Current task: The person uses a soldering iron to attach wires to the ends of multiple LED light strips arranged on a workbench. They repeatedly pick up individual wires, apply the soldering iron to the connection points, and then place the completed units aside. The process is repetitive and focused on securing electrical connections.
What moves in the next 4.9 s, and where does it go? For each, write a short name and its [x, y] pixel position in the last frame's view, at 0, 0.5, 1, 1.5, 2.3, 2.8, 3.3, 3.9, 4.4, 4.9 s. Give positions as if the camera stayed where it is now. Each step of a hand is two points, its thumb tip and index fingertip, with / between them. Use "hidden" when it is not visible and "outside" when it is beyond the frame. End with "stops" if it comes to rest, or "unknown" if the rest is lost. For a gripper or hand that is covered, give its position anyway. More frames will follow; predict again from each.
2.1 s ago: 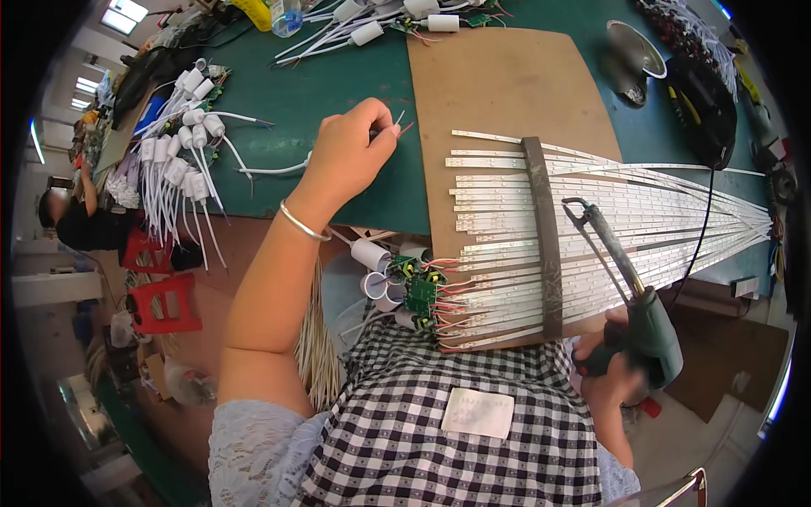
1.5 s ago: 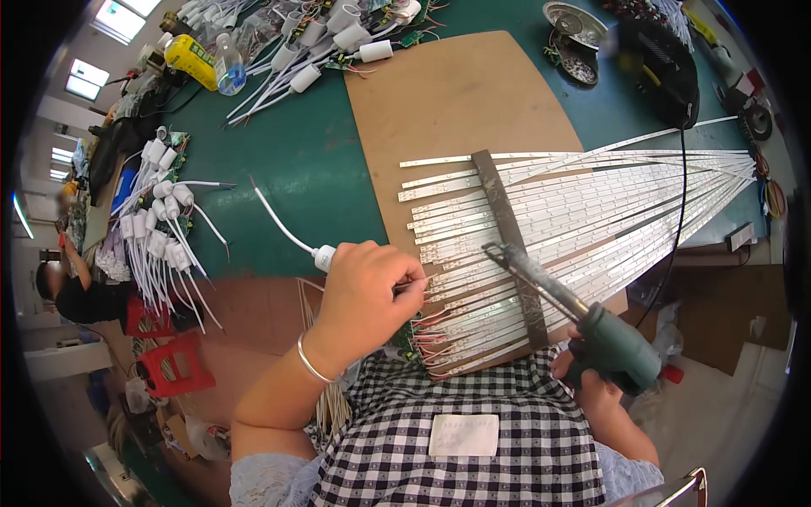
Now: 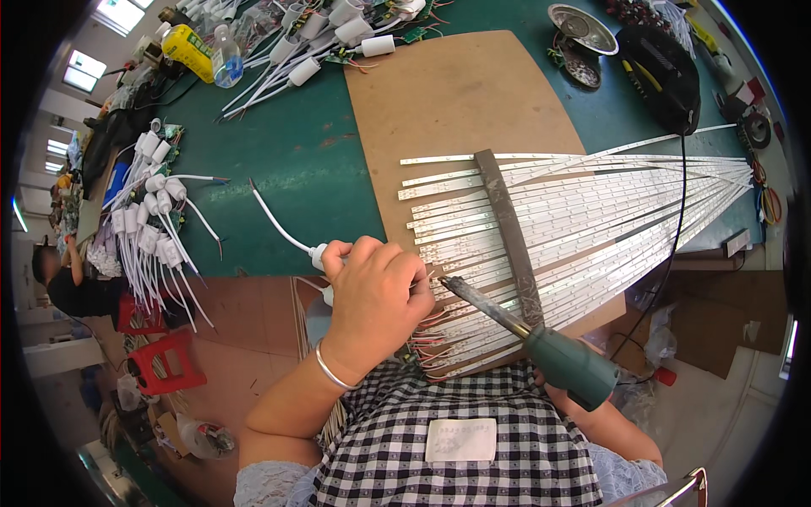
green soldering gun: [545, 347] [547, 344] [595, 314] [585, 242] [535, 219] [536, 218] [533, 221] [532, 221] [529, 223] [615, 297]
right hand: [536, 384]/[537, 351] [535, 384]/[539, 346] [584, 365]/[565, 316] [586, 312]/[565, 242] [522, 286]/[520, 216] [516, 288]/[521, 217] [513, 288]/[520, 218] [509, 291]/[517, 222] [509, 289]/[511, 226] [585, 358]/[569, 296]

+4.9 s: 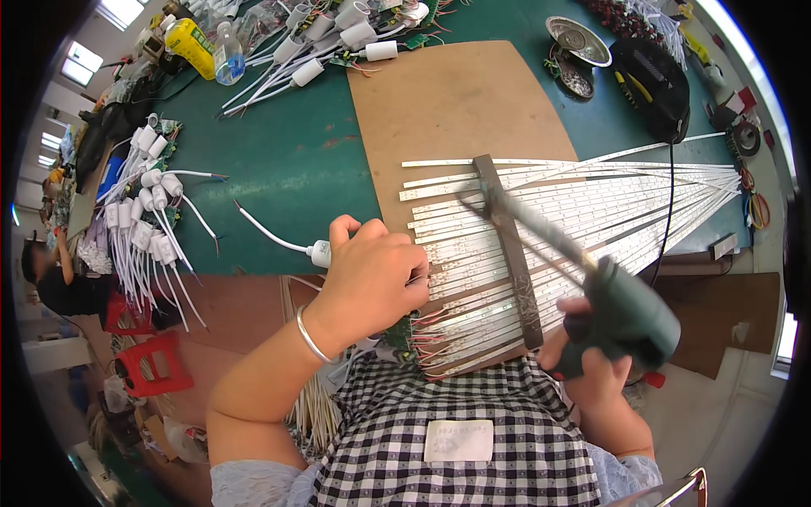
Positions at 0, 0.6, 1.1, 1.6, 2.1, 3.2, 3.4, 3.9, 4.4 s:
green soldering gun: [608, 295] [541, 346] [537, 344] [602, 308] [549, 340] [551, 332] [579, 321] [577, 318] [550, 343]
right hand: [581, 353]/[564, 296] [530, 387]/[540, 343] [532, 385]/[539, 340] [584, 362]/[575, 315] [544, 386]/[547, 336] [546, 379]/[549, 331] [570, 371]/[565, 323] [570, 368]/[560, 322] [544, 383]/[537, 365]

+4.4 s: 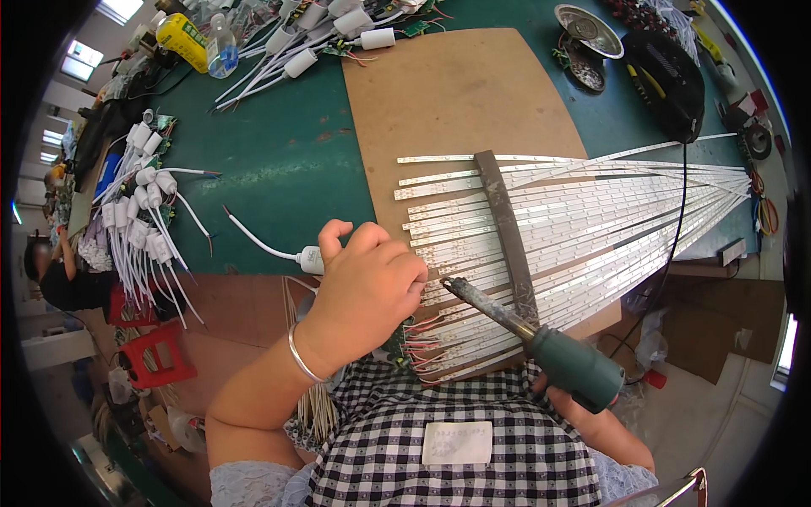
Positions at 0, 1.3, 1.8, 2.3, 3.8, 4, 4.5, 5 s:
green soldering gun: [550, 349] [563, 350] [569, 344] [572, 341] [617, 306] [615, 308] [593, 321] [565, 335]
white LED driver cap with cable: [313, 260] [315, 259] [315, 259] [314, 259] [317, 298] stops
white LED driver cap with cable: [300, 62] [300, 62] [300, 62] [300, 62] [306, 139] [307, 201] [337, 241] [342, 232]
right hand: [542, 390]/[535, 370] [550, 387]/[549, 344] [554, 389]/[553, 342] [558, 386]/[553, 339] [602, 345]/[592, 309] [596, 351]/[585, 311] [575, 369]/[573, 321] [555, 385]/[551, 338]

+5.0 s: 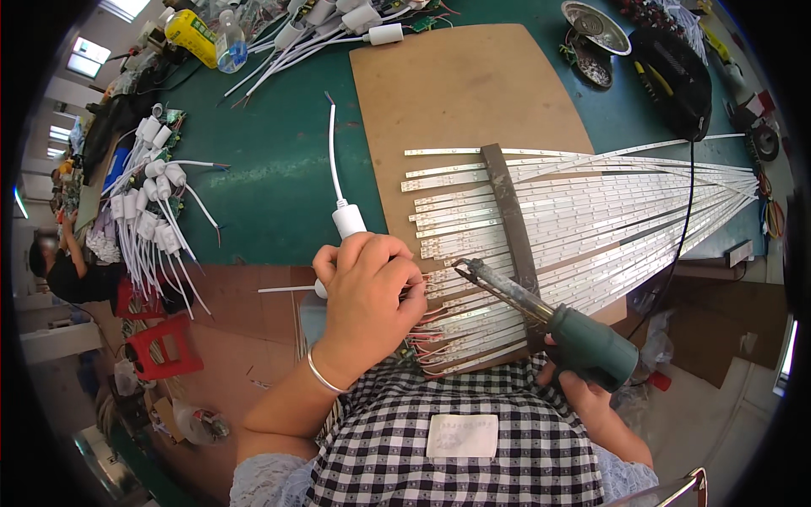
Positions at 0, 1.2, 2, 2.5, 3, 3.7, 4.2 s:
green soldering gun: [570, 331] [543, 347] [547, 344] [582, 335] [528, 219] [522, 227] [517, 233]
right hand: [559, 381]/[556, 334] [534, 385]/[532, 355] [538, 386]/[536, 356] [558, 383]/[560, 335] [502, 299]/[499, 222] unknown

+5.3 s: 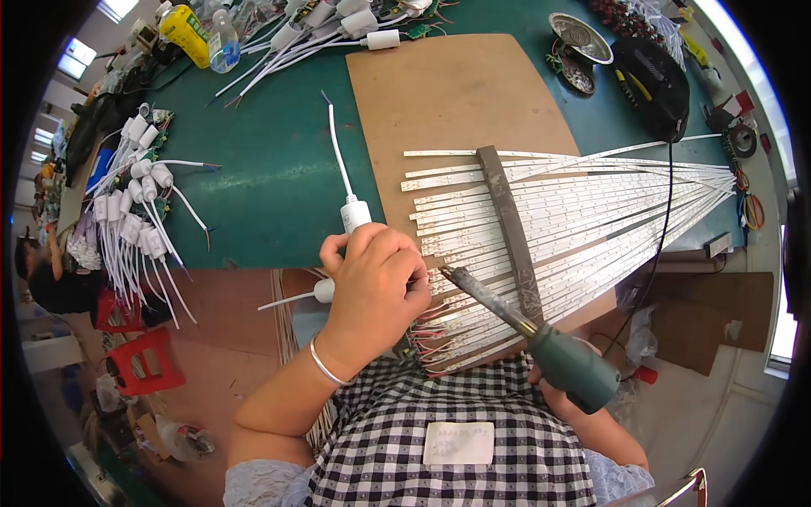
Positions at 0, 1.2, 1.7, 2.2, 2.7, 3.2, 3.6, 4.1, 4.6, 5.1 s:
green soldering gun: [551, 347] [535, 233] [531, 235] [527, 237] [528, 235] [556, 335] [537, 341] stops
right hand: [535, 375]/[534, 350] [510, 301]/[509, 233] unknown

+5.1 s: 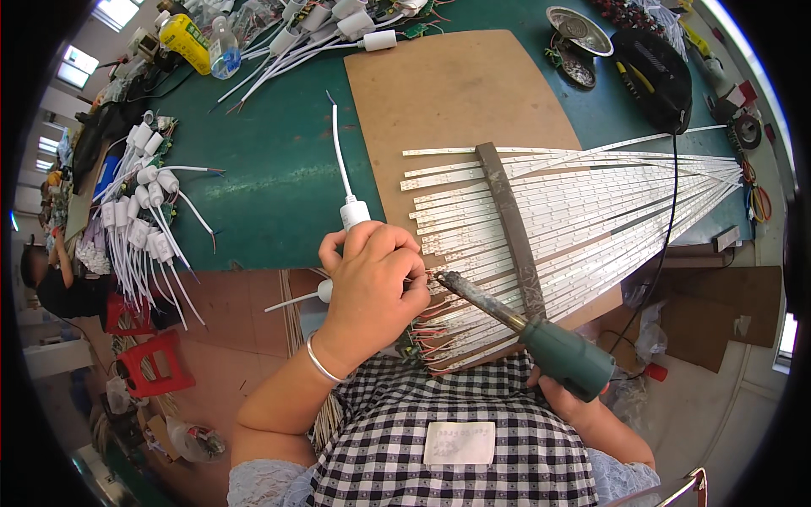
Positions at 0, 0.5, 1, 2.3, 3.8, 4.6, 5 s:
green soldering gun: [545, 342] [570, 331] [568, 334] [599, 308] [536, 243] [561, 253] [558, 338]
right hand: [541, 376]/[534, 343] [554, 380]/[549, 335] [550, 377]/[545, 342] [581, 355]/[578, 309] [506, 308]/[509, 242] [541, 325]/[528, 258] [546, 384]/[542, 356]

